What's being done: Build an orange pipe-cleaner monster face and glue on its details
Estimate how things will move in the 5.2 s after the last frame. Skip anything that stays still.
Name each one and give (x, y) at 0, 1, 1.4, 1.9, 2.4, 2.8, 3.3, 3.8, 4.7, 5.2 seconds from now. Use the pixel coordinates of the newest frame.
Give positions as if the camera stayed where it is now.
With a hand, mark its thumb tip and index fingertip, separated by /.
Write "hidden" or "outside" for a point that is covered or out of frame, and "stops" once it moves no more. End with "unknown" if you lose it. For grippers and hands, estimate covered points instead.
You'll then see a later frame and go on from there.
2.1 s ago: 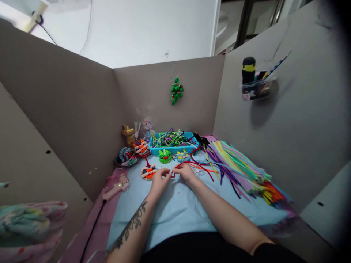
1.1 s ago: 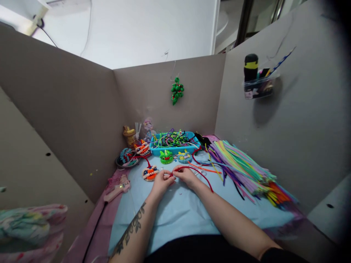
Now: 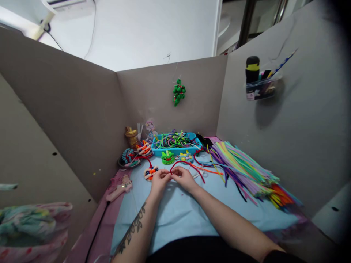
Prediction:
long red pipe cleaner: (186, 163) (186, 157) (188, 159) (193, 164) (187, 158) (177, 147) (180, 149) (187, 157) (188, 163) (185, 164)
left hand: (172, 174)/(169, 173) (172, 174)/(170, 172) (173, 173)/(171, 171) (174, 175)/(173, 177) (171, 173)/(171, 174) (172, 173)/(173, 176) (172, 173)/(171, 175) (173, 175)/(172, 177) (171, 176)/(172, 180) (173, 181)/(174, 185)
right hand: (172, 175)/(172, 173) (176, 175)/(173, 175) (177, 175)/(173, 175) (176, 176)/(174, 176) (174, 174)/(171, 174) (176, 173)/(173, 175) (175, 174)/(174, 176) (175, 174)/(174, 177) (175, 172)/(173, 169) (181, 166)/(177, 171)

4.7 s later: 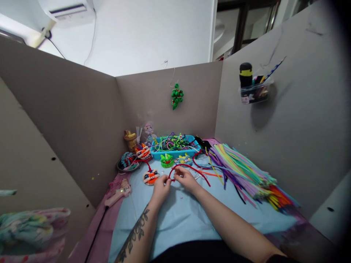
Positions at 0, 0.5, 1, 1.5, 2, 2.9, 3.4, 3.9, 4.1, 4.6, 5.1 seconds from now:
long red pipe cleaner: (187, 166) (184, 167) (196, 196) (191, 196) (188, 198) (186, 196) (186, 197) (186, 196) (186, 197) (187, 198) (184, 199)
left hand: (170, 180)/(171, 184) (173, 185)/(173, 188) (171, 184)/(172, 188) (168, 178)/(168, 182) (167, 177)/(168, 181) (171, 178)/(171, 176) (170, 178)/(171, 179) (171, 179)/(171, 180) (170, 178)/(169, 174) (169, 177)/(169, 175) (170, 178)/(171, 176)
right hand: (174, 176)/(173, 172) (180, 169)/(177, 175) (176, 181)/(175, 180) (175, 179)/(174, 180) (173, 178)/(173, 180) (175, 177)/(175, 180) (174, 177)/(176, 180) (175, 176)/(176, 178) (174, 176)/(175, 179) (175, 178)/(175, 180) (173, 179)/(172, 180)

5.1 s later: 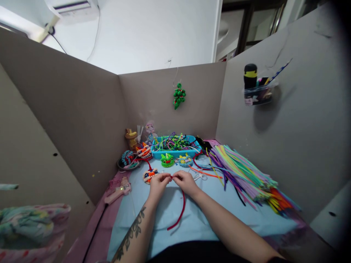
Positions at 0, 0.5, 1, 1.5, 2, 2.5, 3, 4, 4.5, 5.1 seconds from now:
long red pipe cleaner: (184, 199) (184, 200) (190, 199) (188, 198) (176, 199) (179, 196) (175, 193) (178, 196) (179, 194) (189, 197)

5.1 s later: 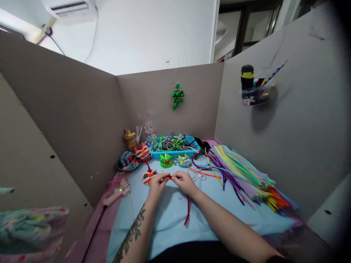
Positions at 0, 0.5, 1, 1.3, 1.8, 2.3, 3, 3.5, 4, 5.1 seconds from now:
left hand: (168, 177)/(170, 175) (167, 176)/(169, 175) (168, 177)/(169, 173) (168, 177)/(168, 175) (168, 177)/(168, 175) (169, 176)/(169, 175) (169, 176)/(166, 175) (168, 176)/(166, 175) (168, 176)/(166, 175) (167, 176)/(163, 175)

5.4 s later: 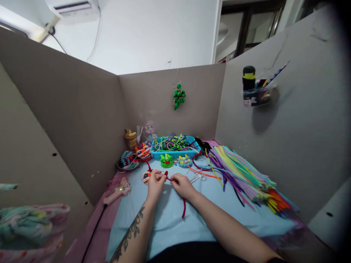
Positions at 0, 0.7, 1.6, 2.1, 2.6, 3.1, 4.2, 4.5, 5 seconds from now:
long red pipe cleaner: (184, 199) (182, 198) (186, 192) (187, 192) (186, 192) (187, 190) (172, 181) (173, 180) (182, 163)
left hand: (167, 175)/(161, 173) (165, 175)/(165, 172) (168, 178)/(169, 176) (169, 180)/(171, 179) (170, 181)/(173, 179) (172, 183)/(172, 175) (162, 173)/(164, 171) (167, 176)/(167, 176) (167, 172)/(167, 177)
right hand: (173, 182)/(170, 182) (172, 183)/(168, 181) (173, 180)/(171, 179) (173, 179)/(171, 179) (174, 178)/(172, 180) (176, 176)/(173, 178) (174, 180)/(172, 183) (175, 179)/(173, 182) (184, 161)/(182, 165)

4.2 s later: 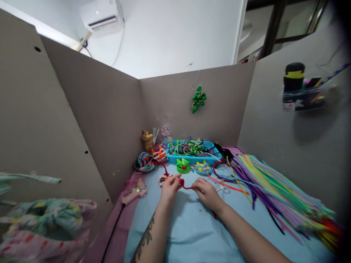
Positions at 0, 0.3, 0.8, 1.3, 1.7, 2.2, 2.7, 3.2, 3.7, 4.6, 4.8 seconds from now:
long red pipe cleaner: (191, 188) (192, 187) (204, 170) (207, 143) (178, 157) (174, 158) (180, 154) (179, 152) (195, 144) (208, 152) (208, 152)
left hand: (182, 179)/(183, 176) (187, 182)/(186, 182) (187, 178)/(186, 183) (194, 160)/(194, 163) (193, 161)/(192, 165) (194, 163)/(192, 162) (195, 164)/(194, 166) (195, 162)/(194, 167) (194, 163)/(194, 167) (198, 166)/(199, 171) (196, 164)/(197, 168)
right hand: (194, 188)/(191, 191) (195, 186)/(192, 190) (205, 168)/(203, 172) (196, 159)/(194, 162) (196, 168)/(197, 170) (198, 156)/(199, 160) (198, 162)/(196, 162) (197, 160)/(197, 162) (196, 162)/(199, 165) (196, 163)/(198, 166) (196, 162)/(196, 164)

